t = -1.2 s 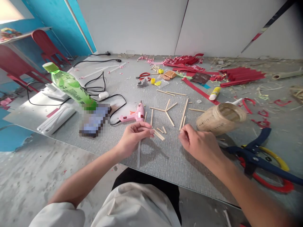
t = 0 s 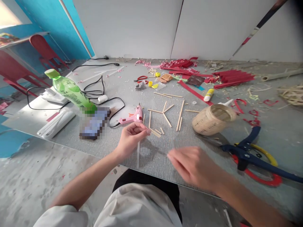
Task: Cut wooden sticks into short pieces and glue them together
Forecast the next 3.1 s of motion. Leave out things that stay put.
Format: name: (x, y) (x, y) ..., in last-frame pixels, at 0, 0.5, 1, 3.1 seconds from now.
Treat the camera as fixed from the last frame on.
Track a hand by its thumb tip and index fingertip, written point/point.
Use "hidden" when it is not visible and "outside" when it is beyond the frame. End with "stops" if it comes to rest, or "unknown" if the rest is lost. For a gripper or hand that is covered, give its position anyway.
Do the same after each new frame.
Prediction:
pair of short glued wooden sticks: (155, 133) (153, 132) (165, 162) (157, 151)
left hand: (151, 130)/(145, 130) (147, 128)/(142, 129) (152, 183)/(149, 185) (156, 144)/(164, 138)

